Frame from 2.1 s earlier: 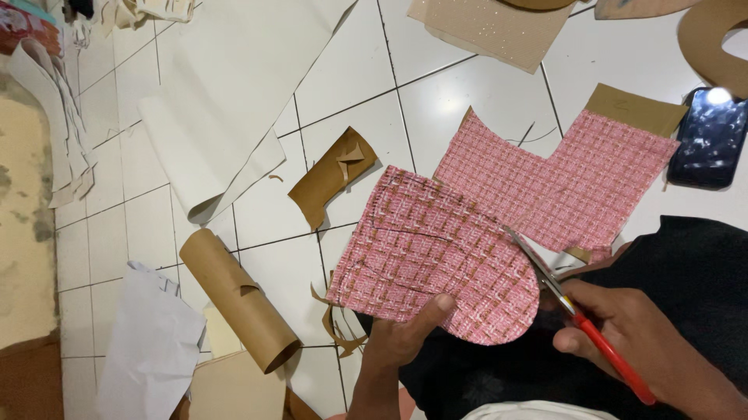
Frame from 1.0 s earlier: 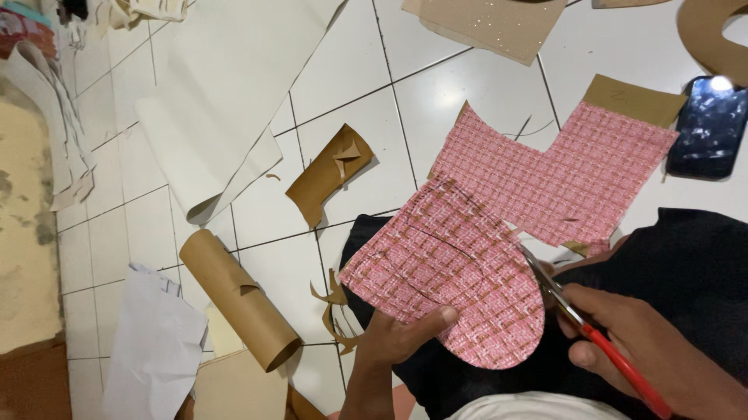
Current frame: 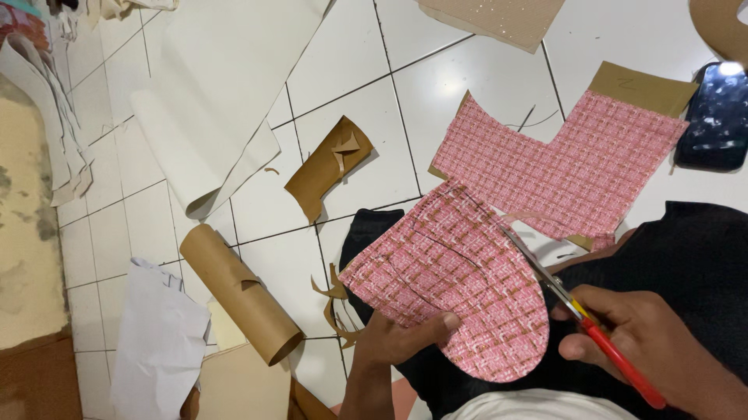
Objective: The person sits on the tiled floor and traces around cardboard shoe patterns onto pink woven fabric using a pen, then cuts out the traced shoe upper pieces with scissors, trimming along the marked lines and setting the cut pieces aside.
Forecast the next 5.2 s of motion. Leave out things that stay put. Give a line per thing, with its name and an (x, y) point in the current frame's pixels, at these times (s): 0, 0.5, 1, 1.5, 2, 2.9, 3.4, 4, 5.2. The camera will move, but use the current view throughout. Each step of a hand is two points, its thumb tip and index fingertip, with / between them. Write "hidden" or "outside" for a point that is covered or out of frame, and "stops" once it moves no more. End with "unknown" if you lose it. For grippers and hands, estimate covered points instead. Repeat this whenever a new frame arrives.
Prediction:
rounded pink woven fabric piece: (453, 280) (467, 292) (480, 306) (486, 314) (489, 314) (527, 292) (517, 262) (478, 278) (499, 285)
scissors with red and yellow handles: (581, 315) (582, 316) (584, 318) (588, 321) (585, 314) (664, 229) (696, 227) (638, 248) (597, 251)
left hand: (452, 321)/(451, 303) (459, 332)/(460, 304) (468, 345)/(471, 304) (472, 349)/(476, 301) (475, 353)/(482, 308) (483, 320)/(491, 284) (456, 306)/(455, 257) (417, 279)/(430, 247) (390, 292)/(391, 220)
right hand: (552, 346)/(561, 319) (548, 348)/(565, 328) (554, 351)/(568, 332) (562, 351)/(554, 291) (552, 343)/(561, 311) (592, 259)/(571, 238) (620, 248)/(603, 237) (580, 277)/(577, 262) (566, 292)/(550, 269)

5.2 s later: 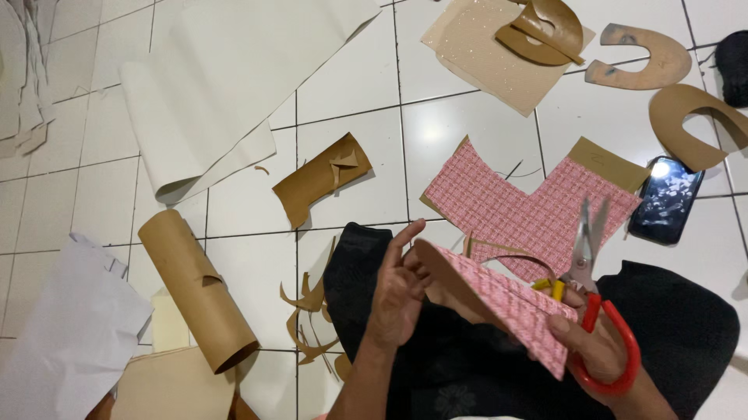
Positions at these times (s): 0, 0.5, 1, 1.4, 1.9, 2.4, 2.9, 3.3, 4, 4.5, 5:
rounded pink woven fabric piece: (503, 301) (515, 275) (483, 293) (515, 262) (523, 259) (513, 256) (446, 201) (452, 210) (458, 211) (506, 227) (519, 234)
scissors with red and yellow handles: (581, 286) (597, 295) (542, 363) (638, 292) (644, 275) (655, 267) (536, 319) (534, 315) (535, 335) (545, 346) (555, 357)
left hand: (419, 287)/(418, 225) (440, 257)/(439, 273) (459, 281)/(465, 261) (447, 259)/(428, 217) (469, 273)/(469, 229) (492, 296)/(503, 259) (492, 261)/(446, 207) (497, 269)/(454, 217) (481, 265)/(441, 212) (496, 291)/(464, 217) (507, 301)/(480, 219)
right hand: (554, 318)/(536, 299) (541, 313)/(548, 300) (540, 349)/(539, 307) (568, 311)/(586, 307) (583, 296)/(592, 284) (599, 279)/(600, 277) (549, 344)/(504, 326) (539, 336)/(503, 314) (537, 348)/(511, 345) (563, 370)/(511, 342) (563, 381)/(528, 349)

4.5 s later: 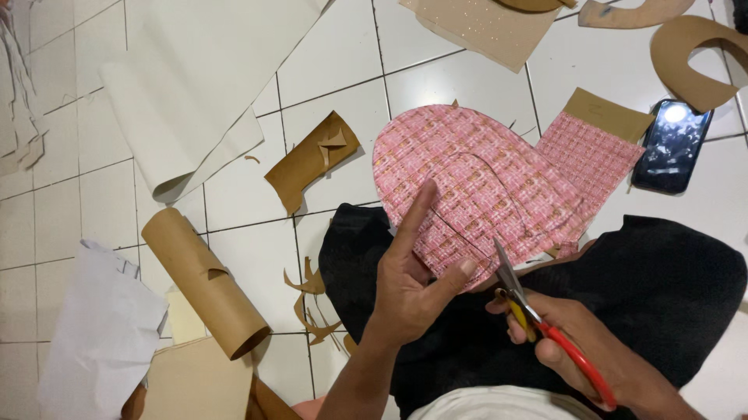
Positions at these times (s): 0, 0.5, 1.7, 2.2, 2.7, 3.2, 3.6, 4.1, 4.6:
rounded pink woven fabric piece: (473, 194) (489, 200) (470, 203) (458, 194) (441, 190) (446, 195) (458, 200) (455, 196) (495, 204)
scissors with red and yellow handles: (528, 313) (543, 322) (472, 263) (543, 325) (540, 333) (530, 312) (539, 298) (535, 299) (549, 320)
left hand: (467, 262)/(431, 187) (479, 271)/(449, 188) (442, 230)/(447, 206) (452, 244)/(445, 204) (445, 241)/(425, 191) (471, 252)/(437, 201) (484, 259)/(450, 210) (480, 254)/(446, 208) (486, 269)/(468, 196)
right hand: (542, 337)/(498, 311) (546, 347)/(519, 316) (553, 262)/(537, 252) (546, 340)/(525, 349) (561, 343)/(521, 354) (537, 328)/(496, 305) (538, 308)/(498, 292) (534, 314)/(505, 304) (555, 338)/(519, 318)

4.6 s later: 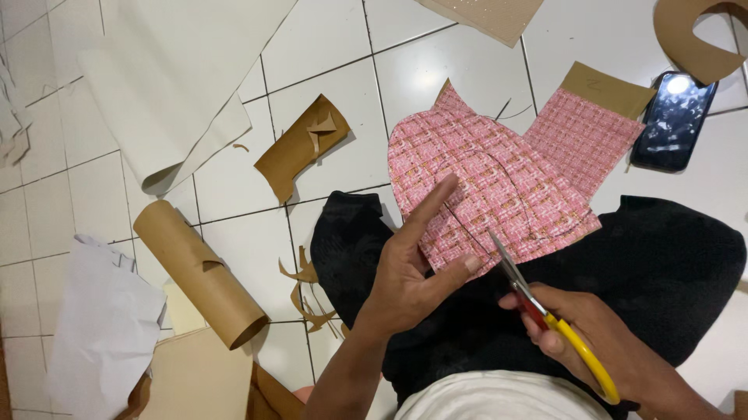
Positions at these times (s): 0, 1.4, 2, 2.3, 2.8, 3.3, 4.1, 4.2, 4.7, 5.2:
rounded pink woven fabric piece: (482, 192) (487, 189) (479, 182) (477, 181) (474, 190) (479, 201) (484, 221) (488, 226) stops
scissors with red and yellow handles: (540, 310) (540, 322) (543, 323) (543, 325) (545, 334) (543, 334) (546, 341) (544, 346) (539, 337) (544, 329)
left hand: (473, 262)/(453, 185) (479, 269)/(450, 183) (475, 271)/(441, 193) (474, 273)/(441, 195) (460, 274)/(429, 198) (466, 286)/(441, 205) (447, 281)/(447, 201) (455, 284)/(450, 199) (457, 285)/(450, 196) (462, 282)/(456, 197)
right hand: (545, 331)/(510, 308) (536, 351)/(513, 313) (526, 358)/(525, 323) (524, 357)/(528, 329) (529, 371)/(532, 340) (527, 372)/(530, 341) (529, 380)/(532, 351) (526, 372)/(517, 338) (519, 359)/(513, 322) (529, 352)/(511, 312)

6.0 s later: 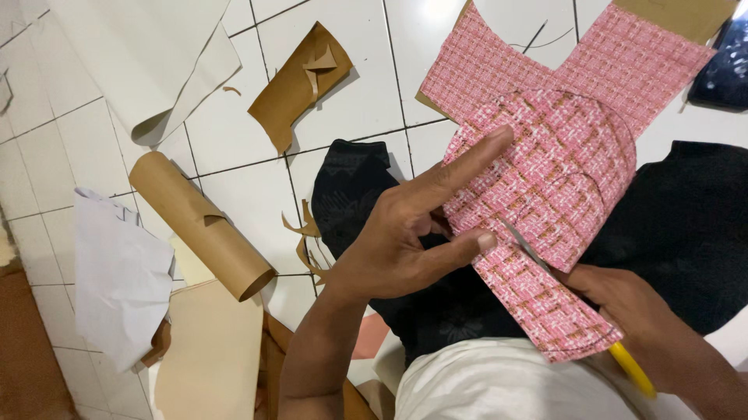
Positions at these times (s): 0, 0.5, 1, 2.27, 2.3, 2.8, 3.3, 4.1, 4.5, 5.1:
rounded pink woven fabric piece: (538, 201) (533, 196) (521, 206) (525, 209) (523, 210) (553, 217) (559, 205) (566, 199) (564, 194) (574, 208)
scissors with red and yellow handles: (573, 297) (573, 296) (577, 302) (574, 306) (574, 306) (588, 314) (588, 308) (585, 300) (582, 297) (594, 309)
left hand: (491, 240)/(488, 149) (495, 240)/(485, 150) (476, 241)/(473, 154) (472, 224)/(446, 127) (469, 224)/(446, 123) (485, 241)/(477, 156) (498, 241)/(478, 152) (504, 251)/(477, 162) (509, 254)/(473, 168) (499, 243)/(515, 160)
right hand: (555, 320)/(532, 284) (559, 323)/(535, 279) (566, 326)/(544, 290) (561, 321)/(547, 292) (561, 321)/(547, 293) (554, 316)/(542, 294) (553, 315)/(544, 299) (553, 303)/(548, 299) (549, 302)/(539, 283) (544, 308)/(541, 296)

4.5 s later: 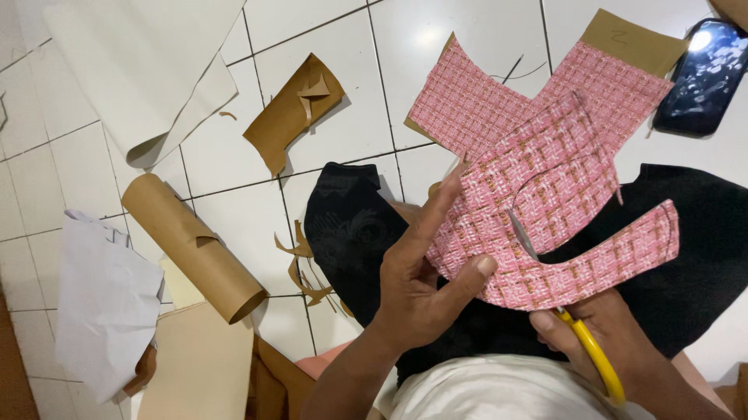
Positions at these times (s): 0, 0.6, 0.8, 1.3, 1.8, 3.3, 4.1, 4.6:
rounded pink woven fabric piece: (534, 212) (541, 225) (540, 228) (531, 230) (532, 229) (525, 223) (526, 232) (529, 221)
scissors with red and yellow handles: (563, 310) (574, 321) (582, 323) (574, 320) (578, 320) (581, 305) (587, 312) (573, 306)
left hand: (489, 267)/(454, 190) (478, 258)/(489, 183) (477, 263)/(485, 188) (474, 268)/(473, 196) (474, 255)/(490, 178) (478, 230)/(481, 172) (477, 241)/(484, 173) (484, 246)/(472, 176)
right hand: (533, 316)/(523, 298) (528, 322)/(525, 310) (497, 277)/(492, 267) (509, 299)/(501, 282) (522, 320)/(509, 302) (545, 314)/(530, 308) (517, 297)/(504, 292) (538, 311)/(526, 304)

